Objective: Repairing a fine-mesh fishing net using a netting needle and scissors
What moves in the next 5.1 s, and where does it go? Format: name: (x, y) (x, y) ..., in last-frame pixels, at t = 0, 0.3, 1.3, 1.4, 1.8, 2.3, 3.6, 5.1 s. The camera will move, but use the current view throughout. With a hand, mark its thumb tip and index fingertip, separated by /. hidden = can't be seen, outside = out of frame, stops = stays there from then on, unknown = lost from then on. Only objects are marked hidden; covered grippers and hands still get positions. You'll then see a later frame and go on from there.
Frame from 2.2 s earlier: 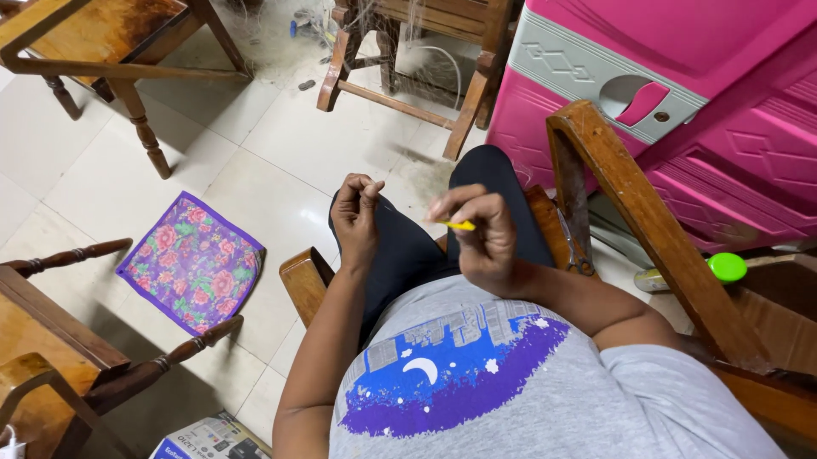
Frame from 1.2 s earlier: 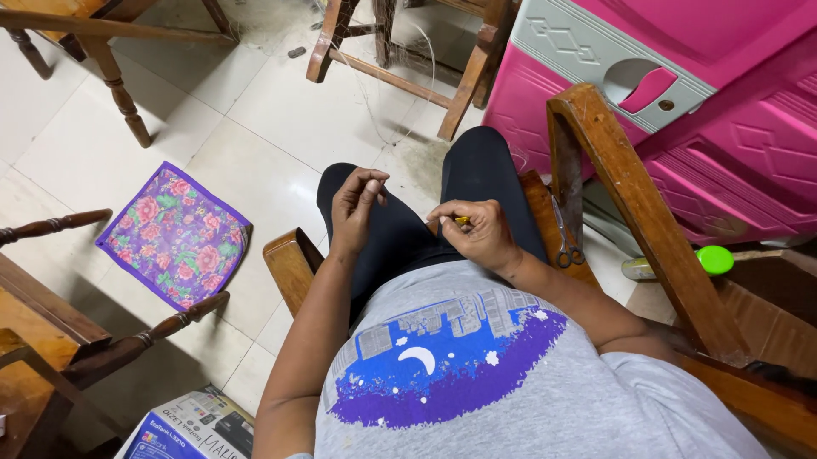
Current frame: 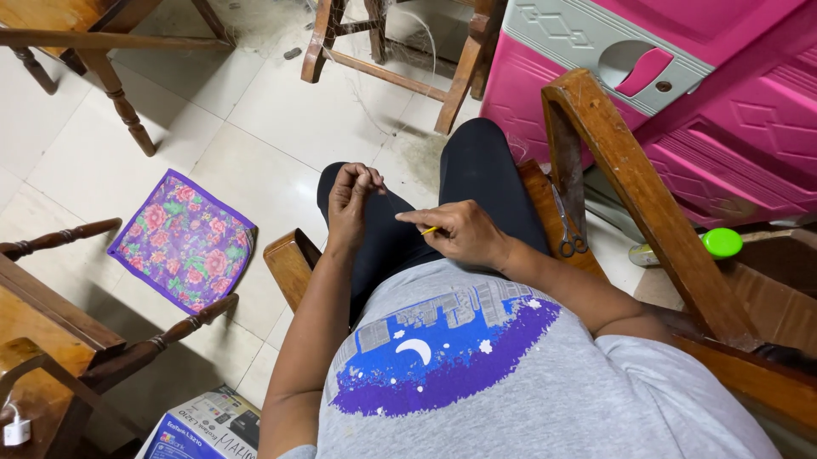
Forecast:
yellow netting needle: (433, 229) (422, 235) (417, 239) (420, 233) (433, 163) (379, 171) (424, 137) (380, 179)
fine-mesh translucent fishing net: (368, 32) (366, 31) (363, 28) stops
left hand: (365, 173)/(369, 174) (374, 176)/(378, 176) (388, 184)/(378, 190) (382, 181)/(375, 189) (370, 182)/(365, 189) (367, 189)/(363, 189) (349, 177)/(350, 182) (361, 185)/(373, 198)
right hand: (423, 226)/(399, 215) (412, 232)/(387, 220) (415, 237)/(384, 229) (416, 234)/(386, 222) (424, 170)/(407, 137) (374, 166)/(379, 170) (414, 123)/(419, 118) (351, 186)/(349, 187)

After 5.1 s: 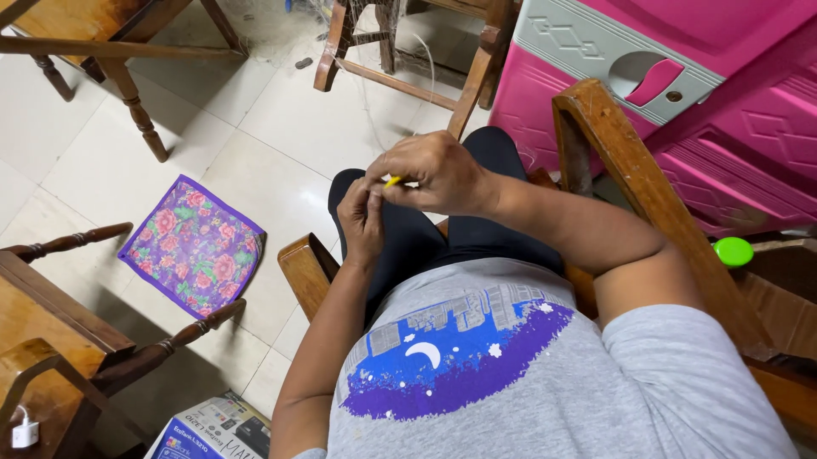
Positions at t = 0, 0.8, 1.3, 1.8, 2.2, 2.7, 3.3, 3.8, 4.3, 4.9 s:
yellow netting needle: (397, 180) (394, 186) (382, 201) (433, 213) (445, 235) (445, 200) (470, 172) (508, 193) (542, 172) (529, 128)
fine-mesh translucent fishing net: (377, 36) (375, 38) (373, 42) (371, 44) (371, 48) (370, 33) (385, 11) outside outside outside
left hand: (376, 186)/(387, 200) (368, 189)/(392, 205) (369, 187)/(388, 207) (359, 183)/(384, 202) (360, 183)/(383, 202) (371, 180)/(376, 197) (358, 178)/(359, 185) (413, 151)/(416, 164) (418, 164)/(423, 171) (422, 168)/(424, 178)
right hand: (370, 186)/(367, 187) (390, 176)/(391, 172) (388, 225)/(382, 220) (413, 219)/(412, 196) (409, 251)/(401, 250) (407, 218)/(407, 220) (428, 201)/(429, 195) (491, 193)/(481, 205) (516, 171)/(500, 172) (508, 131)/(500, 125)

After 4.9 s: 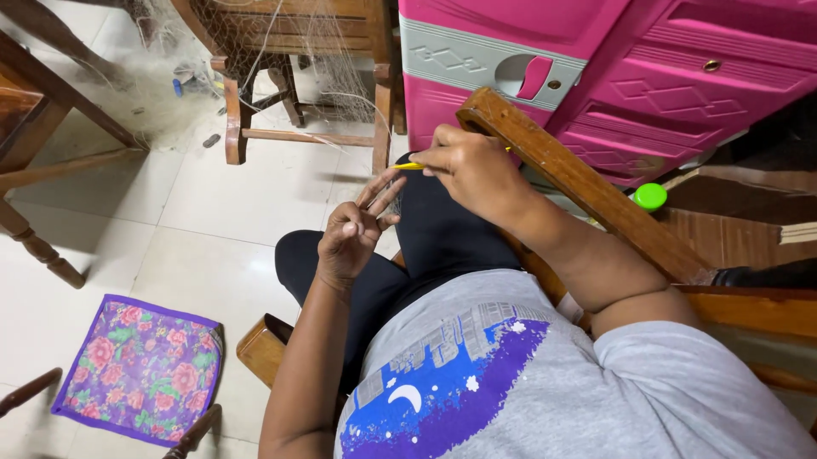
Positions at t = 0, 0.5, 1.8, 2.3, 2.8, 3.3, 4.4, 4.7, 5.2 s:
yellow netting needle: (440, 161) (399, 167) (310, 344) (366, 203) (357, 207) (358, 209) (361, 259) (413, 223) (358, 177)
fine-mesh translucent fishing net: (319, 66) (307, 78) (311, 84) stops
left hand: (355, 228)/(361, 236) (346, 223)/(350, 230) (320, 208)/(340, 227) (320, 217)/(337, 224) (317, 204)/(341, 223) (311, 202)/(340, 224) (341, 194)/(362, 192) (339, 191)/(352, 199) (330, 199)/(343, 197)
right hand: (423, 169)/(414, 165) (373, 181)/(363, 164) (294, 381)/(304, 383) (369, 207)/(363, 194) (361, 207)/(356, 200) (364, 207)/(359, 204) (341, 322)/(344, 319) (371, 230)/(364, 200) (337, 194)/(336, 195)

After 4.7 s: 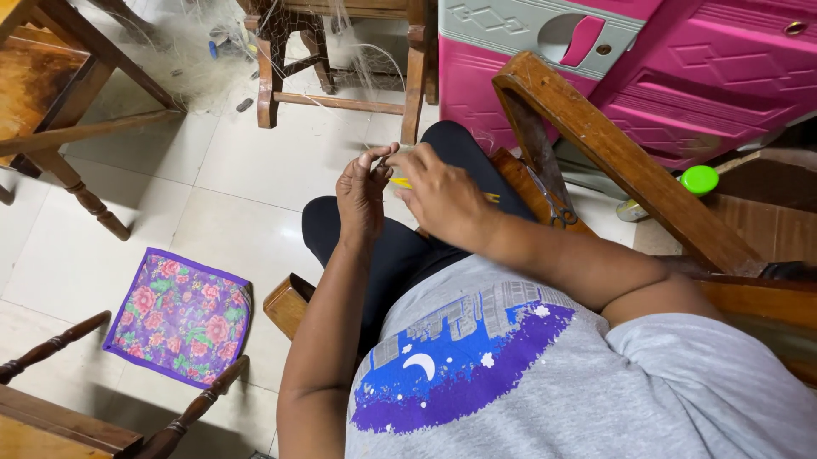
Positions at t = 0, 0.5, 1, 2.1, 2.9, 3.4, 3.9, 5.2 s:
yellow netting needle: (440, 190) (387, 137) (333, 153) (418, 81) (503, 201) (514, 171) (453, 199) (349, 201)
fine-mesh translucent fishing net: (345, 41) (349, 41) (347, 41) (341, 47) (352, 33) (380, 25) (370, 28) (356, 26)
left hand: (366, 154)/(380, 162) (357, 161)/(370, 160) (353, 163)/(370, 149) (385, 172)/(355, 183) (422, 165)/(385, 175) (474, 137)/(461, 139) (466, 198)/(431, 162) (378, 170)/(386, 183)
right hand: (397, 195)/(392, 164) (364, 153)/(364, 155) (334, 156)/(319, 173) (389, 85)/(367, 86) (482, 172)/(476, 160) (489, 141)/(479, 153) (438, 198)/(429, 195) (556, 217)/(563, 216)

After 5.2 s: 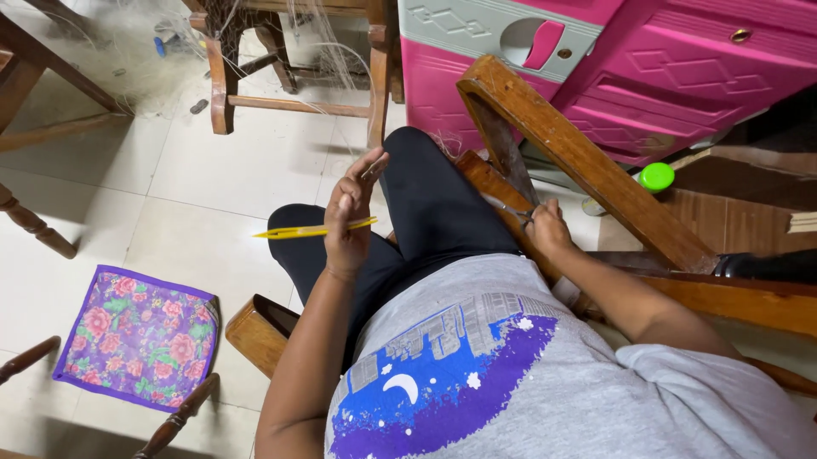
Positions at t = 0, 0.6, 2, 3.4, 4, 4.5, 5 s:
yellow netting needle: (317, 229) (345, 254) (396, 258) (337, 268) (346, 275) (352, 276) (311, 235)
metal scissors with dark handles: (514, 212) (493, 175) (430, 176) (442, 167) (431, 176) (431, 174) (504, 205)
left hand: (346, 196)/(355, 208) (381, 206)/(384, 218) (398, 198)/(393, 203) (377, 215)/(384, 230) (386, 220)/(390, 231) (388, 217)/(390, 226) (338, 197)/(350, 212)
right hand: (528, 221)/(535, 220) (501, 196)/(510, 187) (469, 201)/(479, 176) (478, 192)/(483, 170) (468, 197)/(476, 174) (469, 190)/(479, 171) (507, 213)/(512, 204)

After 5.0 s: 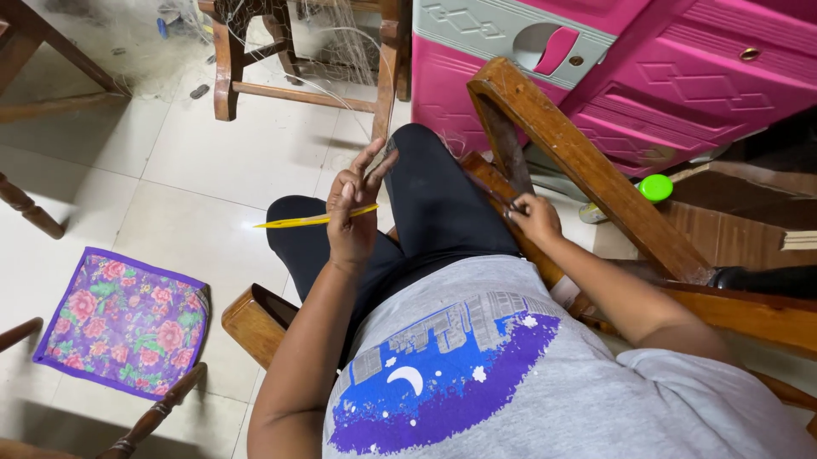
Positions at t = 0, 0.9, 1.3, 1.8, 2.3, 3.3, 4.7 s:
yellow netting needle: (319, 219) (314, 232) (331, 172) (406, 90) (506, 56) (435, 9) (353, 9)
metal scissors with dark handles: (506, 204) (526, 225) (526, 225) hidden hidden hidden hidden
fine-mesh translucent fishing net: (325, 36) (337, 39) (327, 38) (321, 31) (326, 30) (279, 5) (283, 10)
left hand: (349, 182)/(359, 199) (346, 189)/(362, 194) (321, 225)/(353, 187) (331, 173)/(344, 181) (336, 177)/(347, 190) (285, 197)/(306, 205) (335, 182)/(313, 172)
right hand: (508, 213)/(513, 204) (350, 218)/(332, 205) (387, 183)/(358, 168) (411, 167)/(407, 161) (477, 135)/(472, 117) (427, 87)/(417, 74) (367, 83)/(350, 60)

